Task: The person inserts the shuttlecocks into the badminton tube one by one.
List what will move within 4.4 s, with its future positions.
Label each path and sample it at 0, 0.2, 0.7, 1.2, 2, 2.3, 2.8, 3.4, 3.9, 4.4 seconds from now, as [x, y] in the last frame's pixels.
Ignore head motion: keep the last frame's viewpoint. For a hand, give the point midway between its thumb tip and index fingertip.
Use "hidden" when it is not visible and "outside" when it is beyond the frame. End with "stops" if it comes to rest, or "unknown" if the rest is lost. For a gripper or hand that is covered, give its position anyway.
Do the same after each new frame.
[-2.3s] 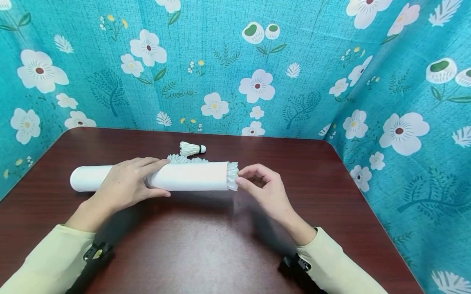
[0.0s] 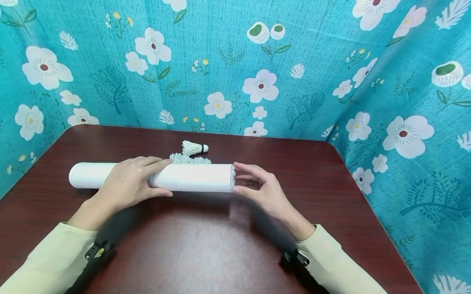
white badminton tube: [152, 176] [152, 178] [151, 180] [152, 180] [141, 185] [137, 187] [139, 191] [137, 196] [135, 196] [135, 190]
white feather shuttlecock: [202, 162] [202, 162] [202, 162] [202, 162] [202, 162] [202, 162] [202, 162] [198, 174] [197, 172] [197, 165]
left hand: [175, 179] [174, 180] [174, 183] [174, 183] [162, 188] [160, 189] [159, 194] [156, 201] [153, 201] [153, 196]
right hand: [238, 178] [238, 180] [237, 182] [239, 179] [222, 168] [215, 162] stops

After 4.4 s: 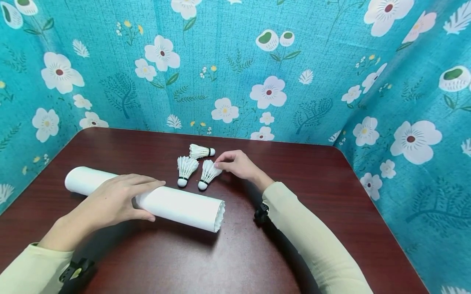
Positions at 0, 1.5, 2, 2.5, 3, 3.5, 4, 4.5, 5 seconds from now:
white badminton tube: [144, 197] [136, 171] [143, 169] [149, 173] [148, 176] stops
white feather shuttlecock: [208, 174] [263, 153] [258, 144] [236, 157] [235, 164] [236, 168] [234, 168] [233, 170] [232, 172]
left hand: [162, 203] [149, 173] [159, 170] [165, 174] [164, 176] stops
right hand: [219, 165] [279, 146] [276, 139] [246, 151] [243, 158] [246, 154] [242, 158] [238, 159] [231, 162]

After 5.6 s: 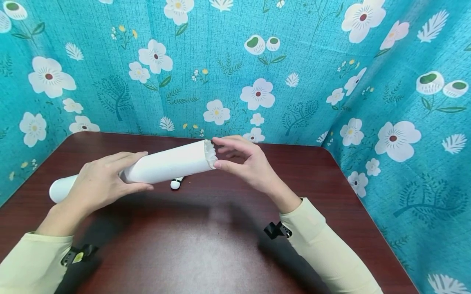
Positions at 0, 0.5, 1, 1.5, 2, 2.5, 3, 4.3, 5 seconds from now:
white badminton tube: [135, 171] [120, 167] [104, 164] [95, 162] [91, 164] [94, 164] [100, 164] [142, 169] [157, 172]
white feather shuttlecock: hidden [195, 154] [195, 154] [183, 152] [184, 151] [185, 152] [192, 149] [258, 143] [261, 147]
left hand: [151, 172] [135, 168] [122, 162] [112, 159] [109, 161] [111, 162] [117, 162] [159, 168] [174, 171]
right hand: [219, 153] [220, 142] [203, 144] [189, 150] [189, 153] [192, 154] [199, 151] [258, 141] [258, 149]

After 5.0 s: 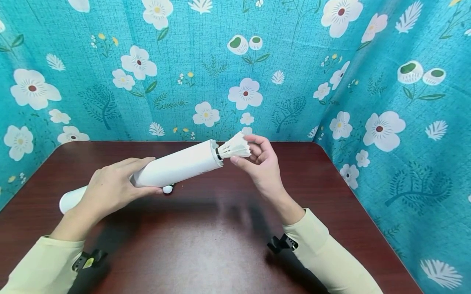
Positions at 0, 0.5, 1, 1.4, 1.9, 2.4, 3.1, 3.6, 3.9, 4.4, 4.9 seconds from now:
white badminton tube: [144, 177] [141, 177] [141, 177] [142, 177] [140, 178] [138, 180] [137, 181] [136, 182] [133, 181] [114, 183] [91, 188]
white feather shuttlecock: [234, 148] [225, 156] [225, 156] [226, 158] [223, 158] [221, 159] [215, 163] [213, 164] hidden hidden hidden
left hand: [161, 176] [160, 175] [160, 176] [161, 176] [160, 177] [157, 178] [158, 179] [157, 180] [154, 180] [135, 181] [114, 184]
right hand: [243, 149] [235, 159] [245, 153] [240, 158] [237, 156] [234, 156] [222, 161] [218, 163] [221, 160] [216, 159] [193, 158]

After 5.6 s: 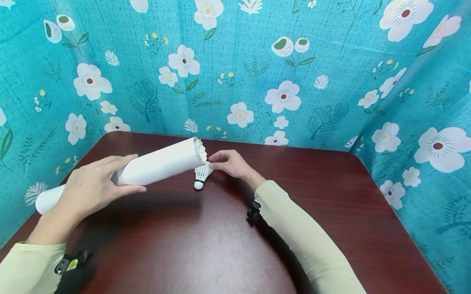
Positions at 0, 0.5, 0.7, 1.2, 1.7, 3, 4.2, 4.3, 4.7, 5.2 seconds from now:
white badminton tube: [124, 175] [123, 175] [126, 175] [142, 173] [160, 172] [186, 176] [181, 176] stops
white feather shuttlecock: [202, 175] [200, 175] [204, 173] [239, 167] [275, 168] [297, 177] [284, 176] [284, 177] [288, 180] [289, 183]
left hand: [143, 174] [142, 173] [144, 173] [159, 173] [177, 172] [204, 178] stops
right hand: [213, 162] [215, 167] [220, 167] [250, 166] [282, 168] [286, 175] [277, 169] [276, 168] [273, 170] [270, 172]

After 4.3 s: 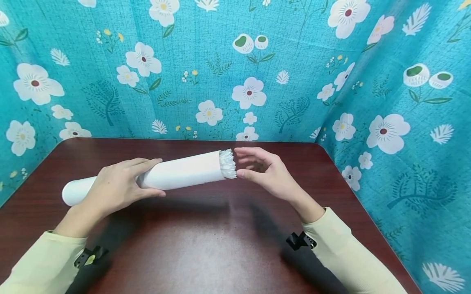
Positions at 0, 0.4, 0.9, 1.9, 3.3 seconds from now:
right hand: [241, 162] [239, 165] [236, 167] [232, 166] unknown

